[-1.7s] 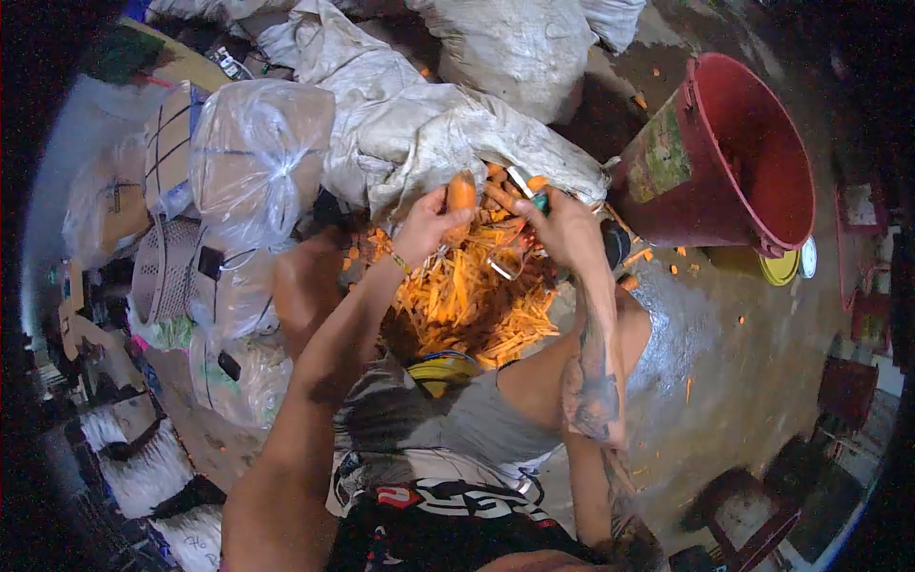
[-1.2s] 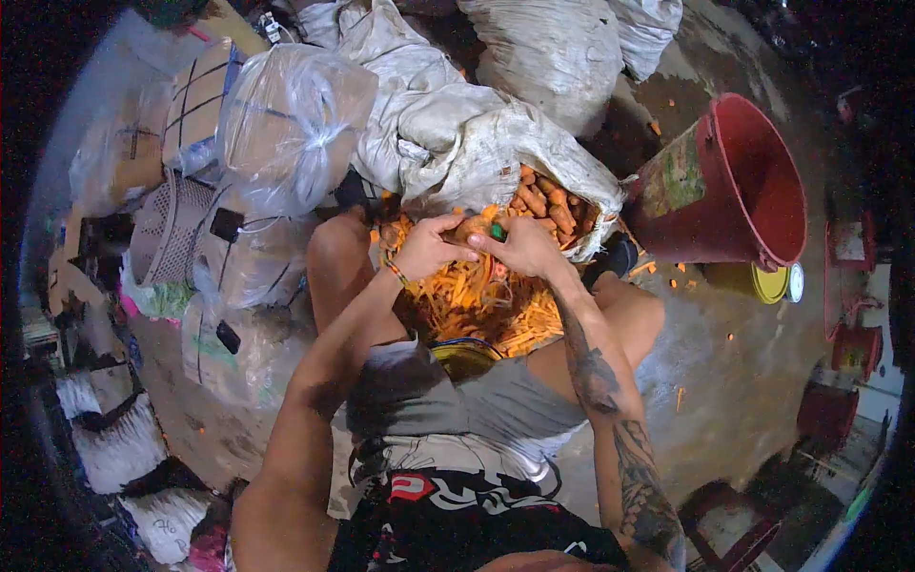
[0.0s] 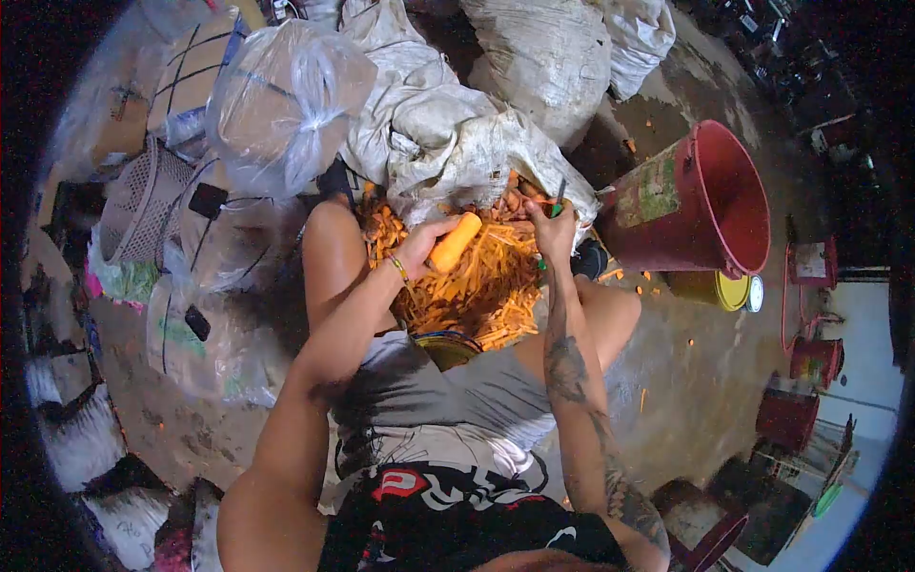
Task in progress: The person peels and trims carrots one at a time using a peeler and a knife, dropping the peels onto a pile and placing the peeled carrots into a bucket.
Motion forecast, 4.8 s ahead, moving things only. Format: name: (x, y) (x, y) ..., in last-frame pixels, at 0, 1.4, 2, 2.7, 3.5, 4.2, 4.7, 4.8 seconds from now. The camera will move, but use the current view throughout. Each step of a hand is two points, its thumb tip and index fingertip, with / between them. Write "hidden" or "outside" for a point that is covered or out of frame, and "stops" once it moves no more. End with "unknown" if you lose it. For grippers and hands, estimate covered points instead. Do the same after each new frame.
short thick carrot: (455, 243) (456, 236) (455, 235) (456, 239) (457, 237) (458, 227) (444, 214) (446, 216)
green-handled knife: (556, 209) (540, 213) (508, 229) (561, 207) (525, 215) (482, 228) (491, 226) (496, 226)
orange peeler: (535, 202) (515, 211) (478, 240) (536, 202) (499, 220) hidden hidden hidden
left hand: (456, 219)/(471, 226) (453, 217)/(469, 222) (456, 218)/(472, 218) (453, 225)/(470, 225) (455, 220)/(473, 218) (443, 214)/(457, 214) (429, 205)/(444, 207) (430, 206)/(447, 207)
right hand: (530, 200)/(544, 199) (517, 208)/(531, 203) (493, 226)/(508, 207) (534, 199)/(547, 195) (505, 215)/(525, 196) (451, 251)/(486, 229) (465, 236)/(489, 217) (468, 238)/(493, 217)

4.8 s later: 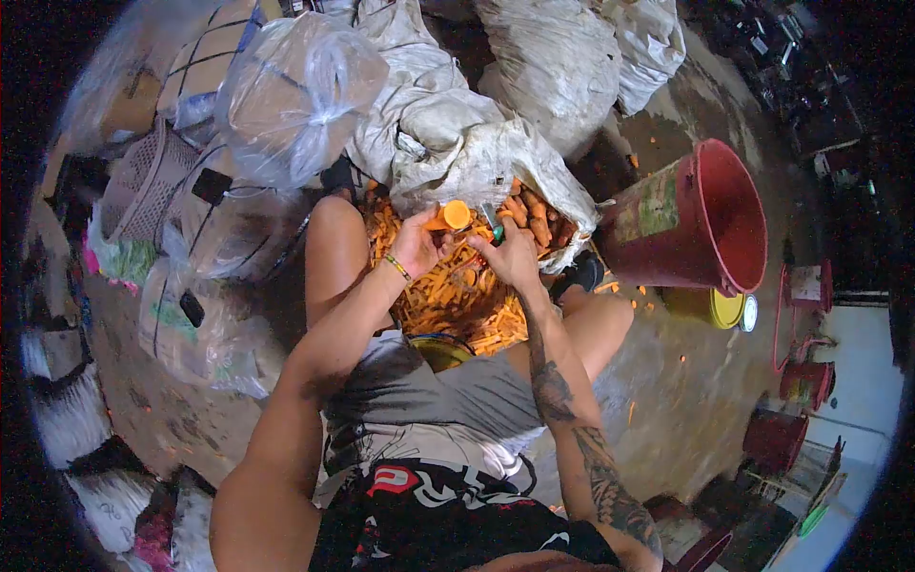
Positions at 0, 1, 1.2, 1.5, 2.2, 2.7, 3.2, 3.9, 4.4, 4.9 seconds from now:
short thick carrot: (449, 217) (453, 224) (444, 223) (446, 228) (518, 212) hidden hidden hidden hidden hidden
slim unpeeled carrot: hidden hidden hidden hidden hidden hidden hidden (515, 237) (488, 283) (485, 309)
green-handled knife: (497, 230) (472, 256) (483, 241) (487, 243) (533, 276) (643, 248) (668, 243) (666, 228) (647, 220) (634, 219)
orange peeler: hidden (471, 299) (471, 283) (476, 283) (525, 251) (647, 237) (669, 243) (631, 226) (610, 227) (599, 231)
left hand: (434, 206)/(450, 209) (441, 210)/(459, 210) (430, 205)/(451, 202) (433, 211)/(452, 207) (458, 222)/(466, 224) (507, 234)/(498, 230) (528, 243)/(525, 231) (498, 238)/(492, 229) (485, 279)/(480, 271) (488, 307)/(485, 296)
right hand: (469, 240)/(495, 221) (452, 261)/(476, 260) (470, 240)/(478, 255) (474, 239)/(482, 253) (524, 220)/(518, 243) (681, 219)/(651, 205) (697, 228)/(678, 215) (665, 209)/(652, 207) (641, 202)/(633, 210) (628, 203)/(623, 212)

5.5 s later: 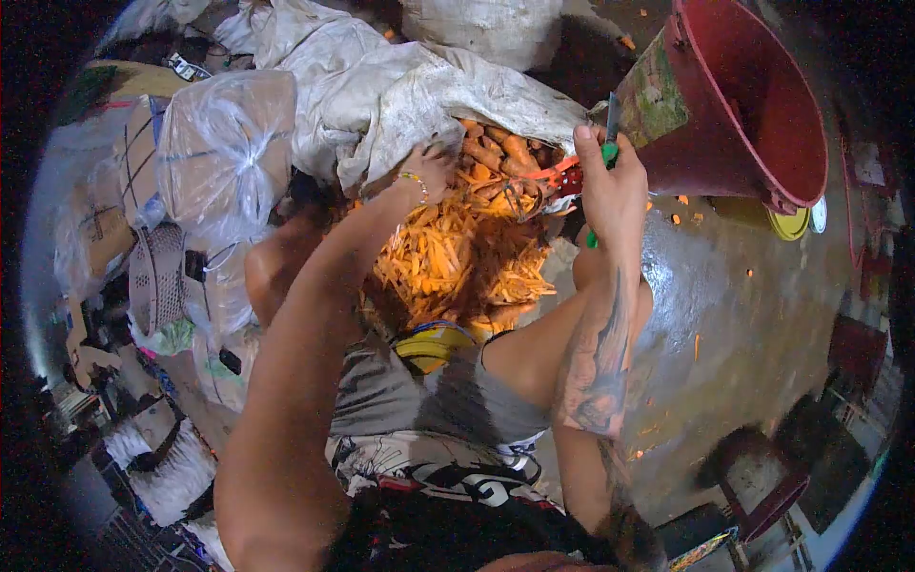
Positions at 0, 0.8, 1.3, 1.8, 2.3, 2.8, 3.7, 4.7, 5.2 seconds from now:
long tapered carrot: hidden hidden hidden hidden (399, 198) (373, 238) (385, 259) (376, 248) (379, 260)
green-handled knife: (609, 149) (607, 144) (603, 138) (594, 141) (564, 140) (408, 224) (410, 245) (415, 237) (517, 161)
orange peeler: (542, 182) (540, 177) (529, 174) (526, 178) (505, 184) (380, 251) (389, 267) (390, 253) (474, 153)
open white sack of carrots: (400, 97) (395, 70) (410, 78) (393, 92) (389, 101) stops
left hand: (448, 193)/(454, 164) (394, 64)/(383, 66) (415, 62)/(415, 71) (396, 175)/(390, 175) (392, 180)/(402, 183) (363, 215)/(390, 212) (375, 247)/(398, 235) (360, 237)/(384, 220) (359, 247)/(388, 237)
right hand: (580, 129)/(590, 140) (577, 120)/(581, 136) (575, 113)/(574, 128) (561, 120)/(567, 134) (528, 127)/(551, 135) (384, 256)/(409, 202) (394, 266)/(404, 222) (397, 227)/(402, 196) (472, 159)/(507, 147)

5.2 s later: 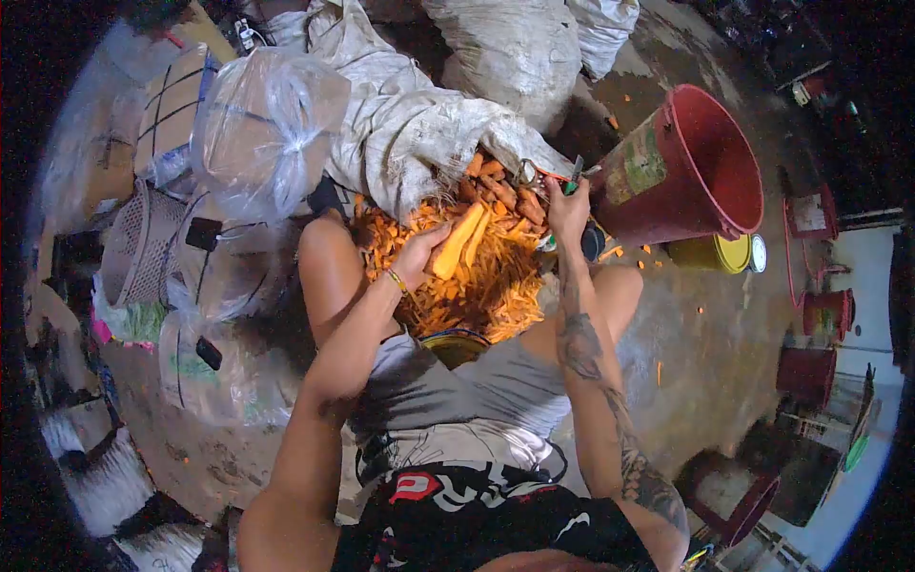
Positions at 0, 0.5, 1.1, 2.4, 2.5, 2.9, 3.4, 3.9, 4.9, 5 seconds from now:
green-handled knife: (570, 186) (512, 212) (497, 225) (539, 197) (527, 205) (487, 242) (551, 192) (487, 236) (484, 231) (480, 231)
orange peeler: (540, 176) (489, 225) (474, 236) (512, 201) (502, 214) (458, 255) (527, 193) (461, 250) (475, 264) (463, 273)
left hand: (447, 224)/(466, 224) (454, 227)/(467, 222) (449, 224)/(465, 222) (453, 231)/(466, 233) (451, 230)/(467, 231) (450, 217)/(467, 218) (449, 226)/(464, 231) (446, 216)/(463, 220) (429, 211)/(444, 209) (428, 210)/(443, 207)
right hand: (543, 178)/(561, 177) (504, 212)/(515, 190) (483, 224)/(494, 203) (521, 197)/(527, 193) (504, 209)/(512, 200) (472, 248)/(477, 224) (521, 194)/(531, 187) (482, 228)/(490, 208) (467, 244)/(486, 238) (460, 251)/(477, 227)

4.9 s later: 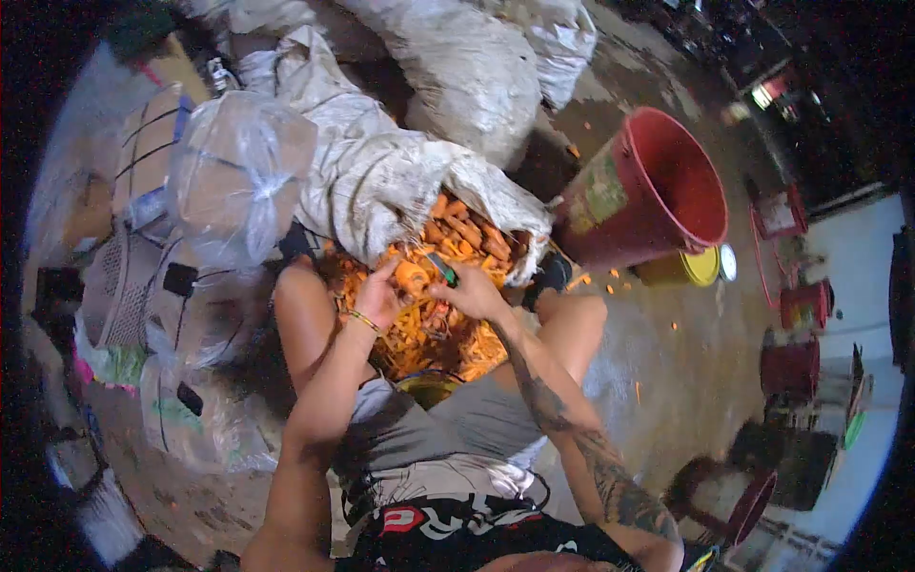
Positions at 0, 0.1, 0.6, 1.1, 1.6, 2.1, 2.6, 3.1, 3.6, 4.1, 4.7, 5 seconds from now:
long tapered carrot: (409, 275) (412, 272) (414, 267) (417, 269) (411, 268) (419, 268) (397, 259) (395, 267) (402, 273) stops
green-handled knife: (448, 275) (444, 275) (441, 271) (442, 271) (442, 275) (439, 266) (429, 281) (432, 277) (428, 280) (420, 290) (426, 289) (428, 278)
orange peeler: (440, 307) (430, 317) hidden hidden hidden hidden (424, 317) (424, 322) (424, 322) (429, 338) (433, 337) (435, 324)
left hand: (394, 258)/(408, 255) (393, 257)/(408, 253) (397, 255)/(412, 256) (400, 258)/(412, 254) (394, 256)/(404, 255) (398, 258)/(409, 254) (382, 248)/(392, 246) (384, 246)/(403, 241) (396, 253)/(406, 251) stops
right hand: (431, 289)/(450, 282) (425, 296)/(441, 271) (413, 299)/(440, 262) (416, 289)/(442, 267) (418, 288)/(443, 276) (412, 289)/(434, 261) (410, 285)/(435, 284) (411, 301)/(432, 274) (409, 306)/(432, 277) (403, 302)/(425, 292) (413, 290)/(435, 298) (425, 277)/(436, 286)

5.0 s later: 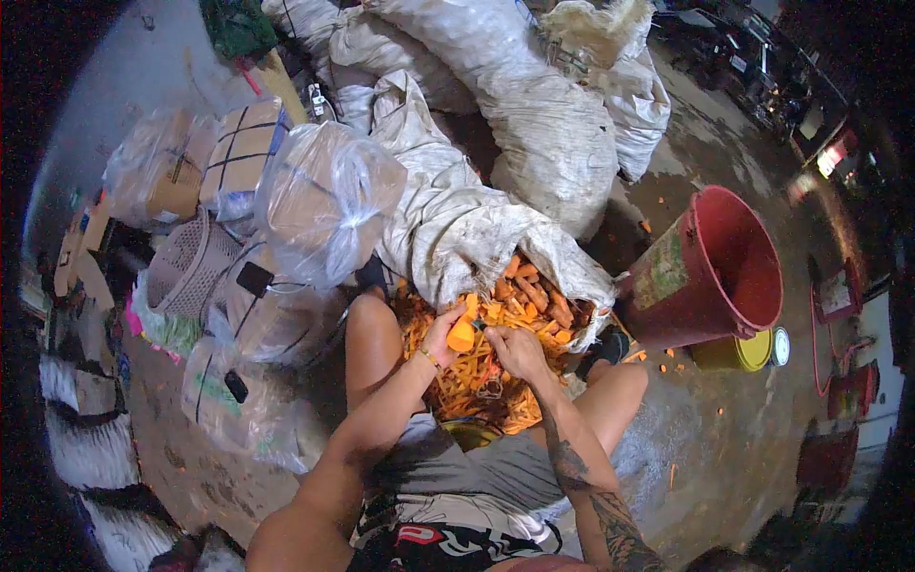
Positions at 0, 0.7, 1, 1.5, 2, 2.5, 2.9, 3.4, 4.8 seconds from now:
green-handled knife: (490, 332) (503, 331) (507, 332) (506, 331) (505, 331) (505, 330) (504, 331) (517, 323) (527, 326)
orange peeler: (489, 375) (503, 373) (505, 377) (504, 375) (504, 375) (504, 376) (505, 377) (509, 364) (518, 370)
right hand: (488, 330)/(497, 341) (493, 332)/(500, 329) (496, 331)/(504, 333) (497, 332)/(502, 329) (495, 333)/(503, 333) (496, 331)/(507, 339) (494, 333)/(504, 336) (506, 327)/(522, 326) (514, 327)/(529, 323)

